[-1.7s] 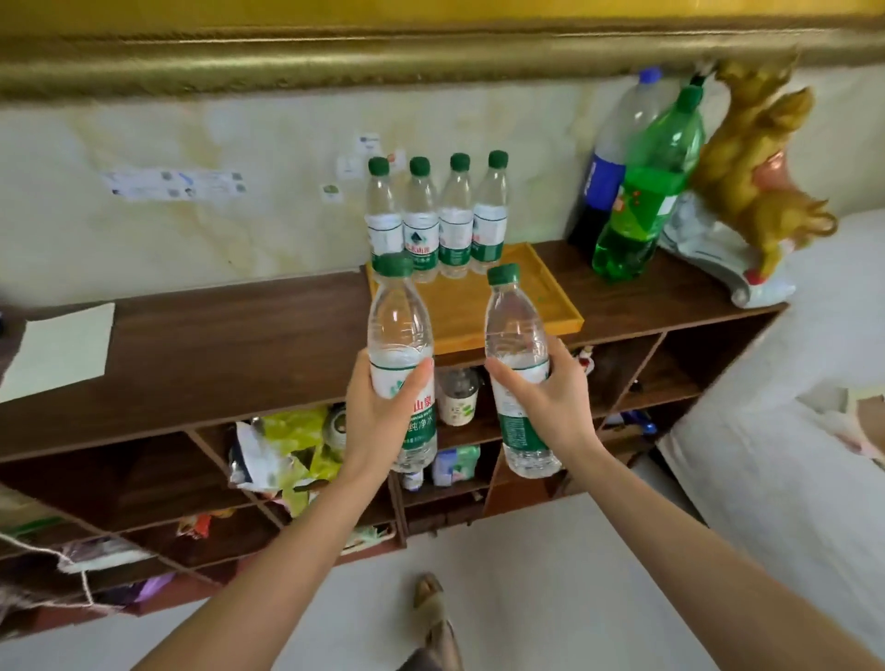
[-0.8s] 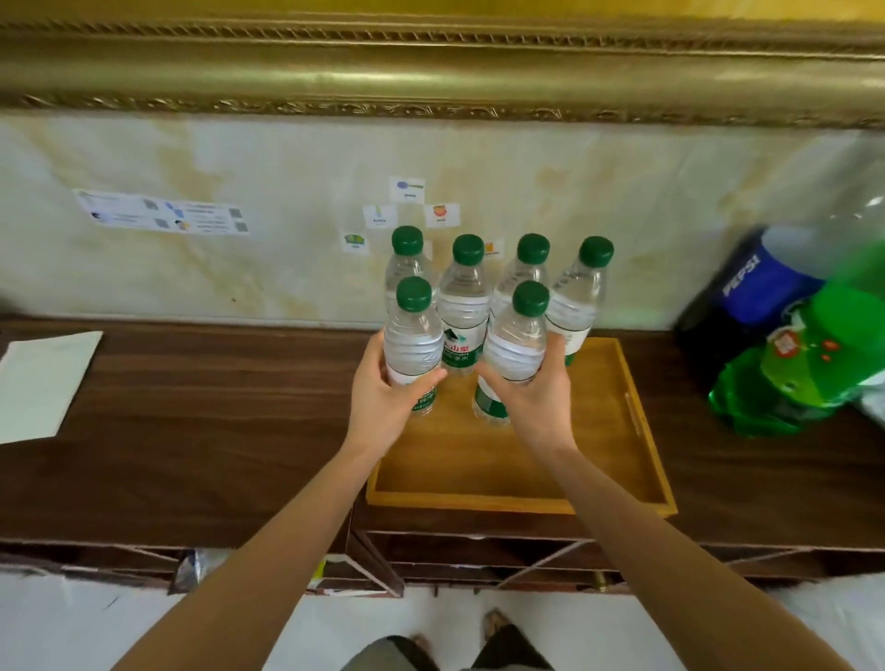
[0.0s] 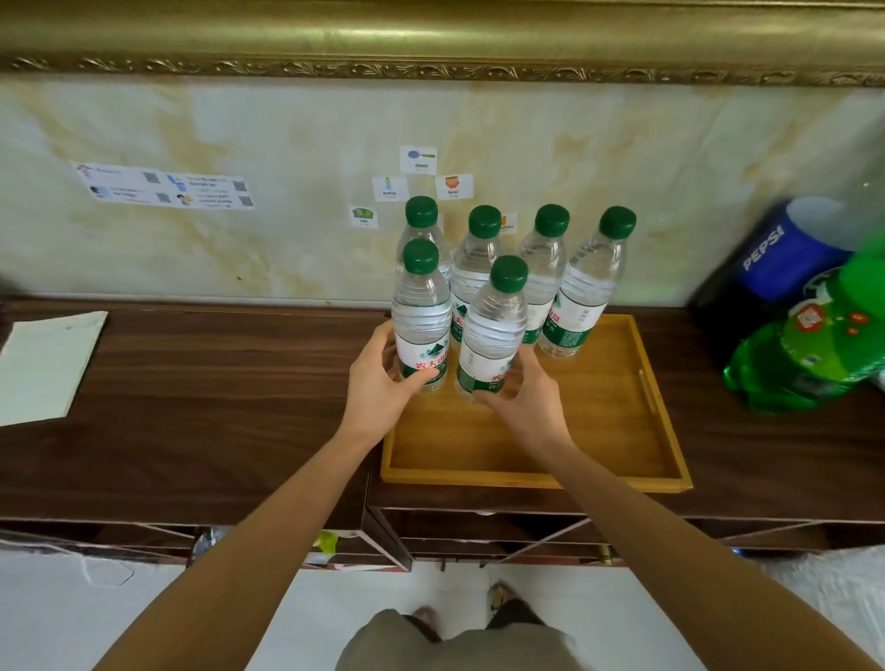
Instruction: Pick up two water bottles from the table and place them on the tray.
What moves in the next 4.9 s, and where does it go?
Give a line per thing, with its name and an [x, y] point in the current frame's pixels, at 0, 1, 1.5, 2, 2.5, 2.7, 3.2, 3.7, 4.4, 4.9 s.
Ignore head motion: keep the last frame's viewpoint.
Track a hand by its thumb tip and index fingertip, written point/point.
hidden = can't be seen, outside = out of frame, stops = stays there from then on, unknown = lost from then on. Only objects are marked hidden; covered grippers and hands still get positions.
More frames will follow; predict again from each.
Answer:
left hand: [438, 373]/[410, 321] [398, 399]/[375, 365] outside unknown
right hand: [471, 393]/[498, 343] [497, 405]/[498, 382] outside/[141, 665] unknown

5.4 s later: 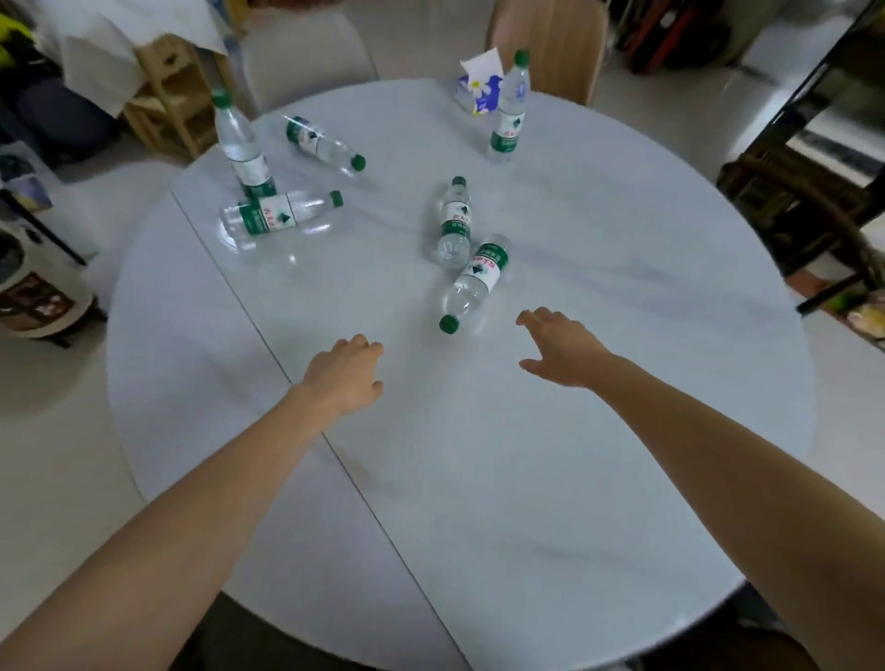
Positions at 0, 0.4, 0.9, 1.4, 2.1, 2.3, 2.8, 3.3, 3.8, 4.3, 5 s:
green-capped water bottle: [455, 223] [455, 223] [455, 223] [458, 211] [480, 297] [478, 335] [476, 463] [823, 665] outside outside outside
green-capped water bottle: [476, 282] [476, 282] [499, 295] [544, 295] [539, 321] [546, 356] [575, 512] outside outside outside outside
left hand: [381, 378]/[378, 346] [394, 309]/[388, 284] [425, 274]/[416, 256] [481, 220]/[445, 199] [494, 309]/[464, 273] [492, 345]/[461, 309] [492, 476]/[482, 432] outside/[848, 626] outside outside outside
right hand: [520, 361]/[521, 320] [499, 307]/[472, 268] [487, 315]/[482, 281] [525, 274]/[555, 281] [520, 322]/[554, 310] [529, 356]/[561, 349] [550, 486]/[582, 485] outside outside outside unknown

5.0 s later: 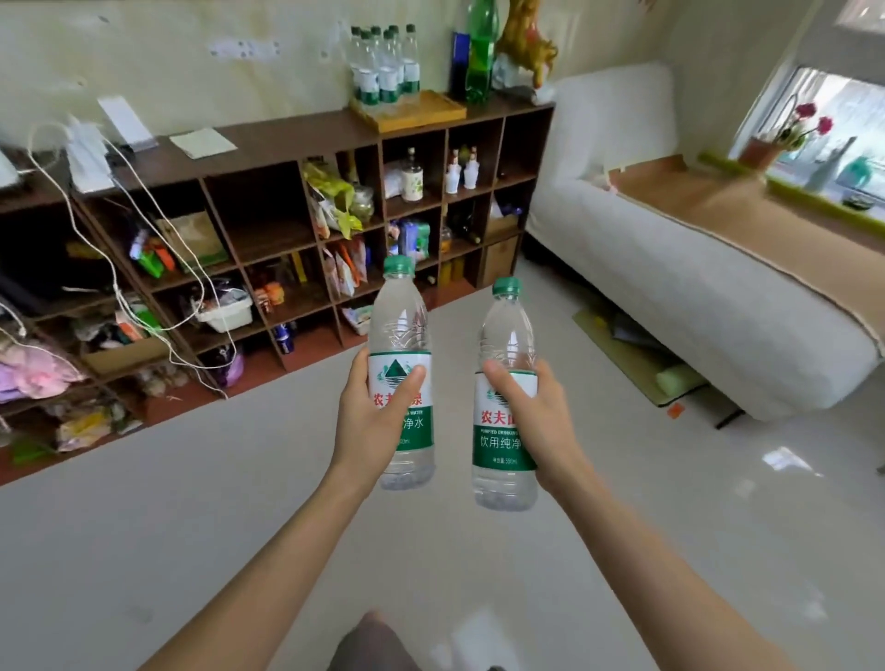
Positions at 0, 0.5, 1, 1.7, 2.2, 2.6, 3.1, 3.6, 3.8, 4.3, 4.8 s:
green-capped water bottle: [401, 374] [390, 164] [424, 90] [416, 48] [415, 67] [412, 75] [404, 73] stops
green-capped water bottle: [506, 396] [456, 151] [463, 80] [448, 42] [437, 54] [435, 64] [434, 66] [430, 63] [425, 63] stops
left hand: [419, 366]/[395, 338] [400, 157]/[389, 148] [433, 92]/[420, 77] [426, 61]/[410, 41] [425, 81]/[404, 69] [423, 96]/[407, 87] [415, 92]/[400, 91] [417, 94]/[402, 93] [418, 116]/[396, 112] [419, 116]/[396, 114] [393, 104]/[377, 105]
right hand: [484, 362]/[500, 361] [446, 148]/[459, 152] [453, 85]/[461, 84] [441, 56]/[448, 47] [431, 75]/[430, 62] [435, 94]/[434, 83] [434, 96]/[436, 89] [431, 94]/[433, 87] [426, 94]/[429, 87] [421, 93]/[425, 87] [410, 98]/[404, 93]

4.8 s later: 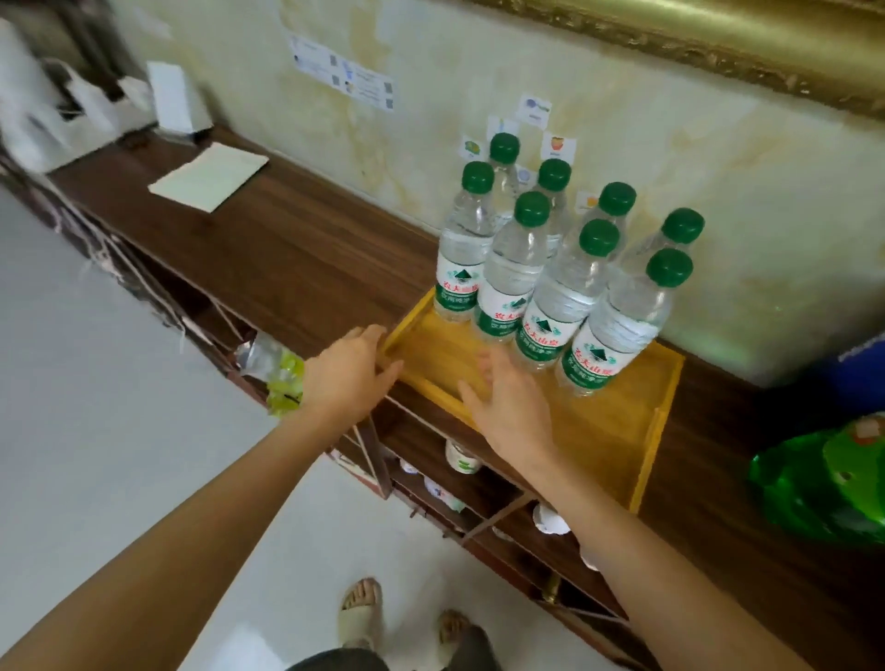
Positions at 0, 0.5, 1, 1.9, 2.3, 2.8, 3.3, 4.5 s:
left hand: [405, 357]/[388, 326] outside outside outside outside outside outside outside
right hand: [459, 379]/[475, 349] [103, 448]/[92, 403] outside outside outside outside outside outside

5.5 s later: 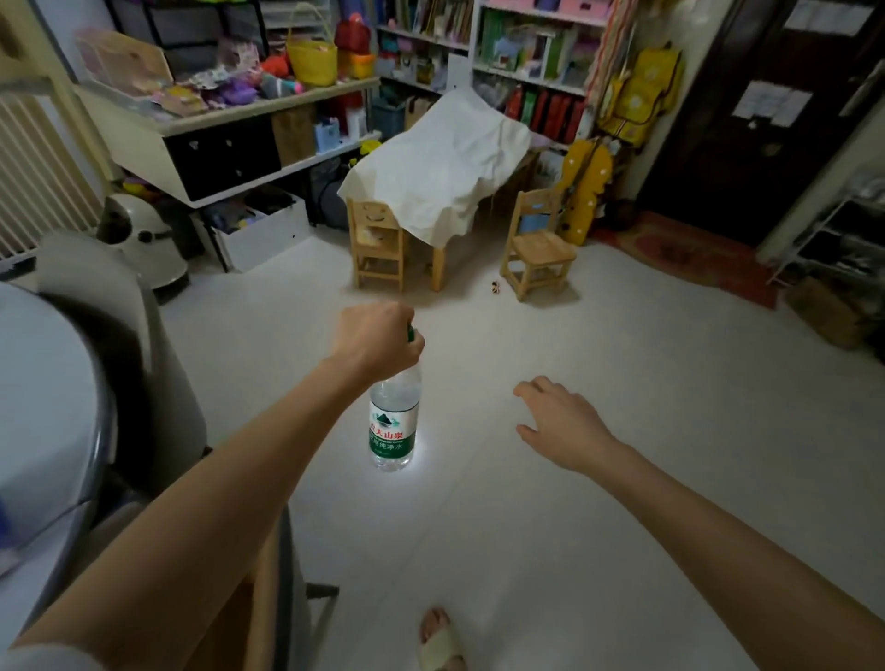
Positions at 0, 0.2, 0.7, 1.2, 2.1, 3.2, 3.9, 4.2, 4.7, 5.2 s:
green-capped water bottle: [394, 404] [408, 328] [239, 248] [9, 318] outside [362, 369] outside hidden hidden hidden
green-capped water bottle: outside outside outside outside outside [199, 369] outside hidden hidden hidden
left hand: [415, 325]/[398, 335] [409, 267]/[397, 276] [216, 185]/[210, 196] outside outside [344, 309]/[364, 300] outside unknown
right hand: [515, 419]/[516, 389] [499, 329]/[499, 308] [301, 219]/[292, 209] [78, 235]/[49, 226] outside [244, 363]/[156, 394] outside unknown

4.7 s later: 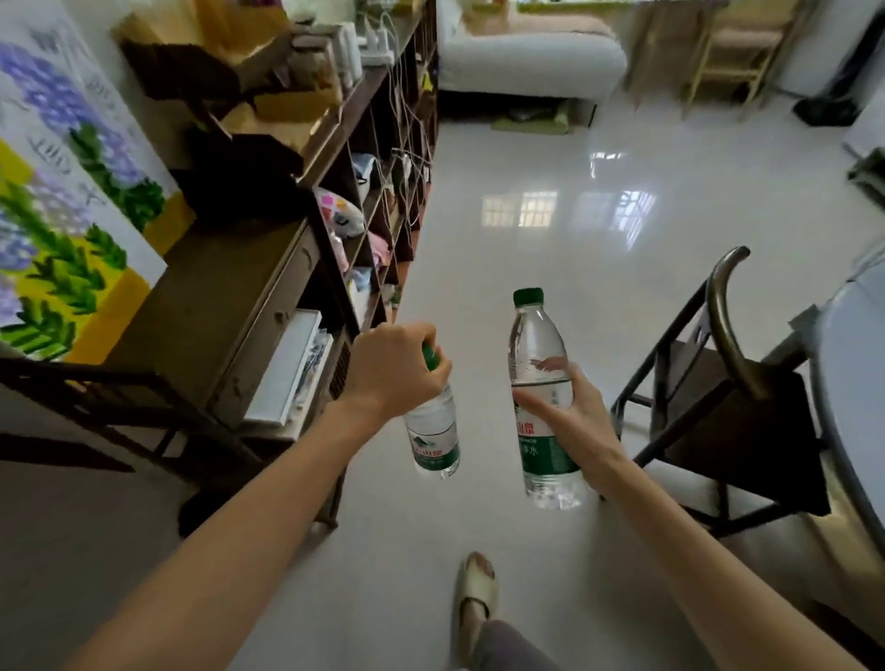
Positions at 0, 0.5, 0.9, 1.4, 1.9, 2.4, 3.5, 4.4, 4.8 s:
green-capped water bottle: [431, 415] [476, 177] [499, 88] [524, 22] outside outside outside outside outside
green-capped water bottle: [542, 400] [535, 171] [539, 80] [553, 22] outside outside outside outside outside
left hand: [441, 354]/[424, 360] [486, 141]/[473, 145] [512, 65]/[502, 68] [530, 0]/[522, 5] outside outside outside outside outside
right hand: [512, 392]/[534, 363] [515, 167]/[532, 157] [522, 80]/[541, 70] [541, 21]/[551, 13] outside outside outside outside outside

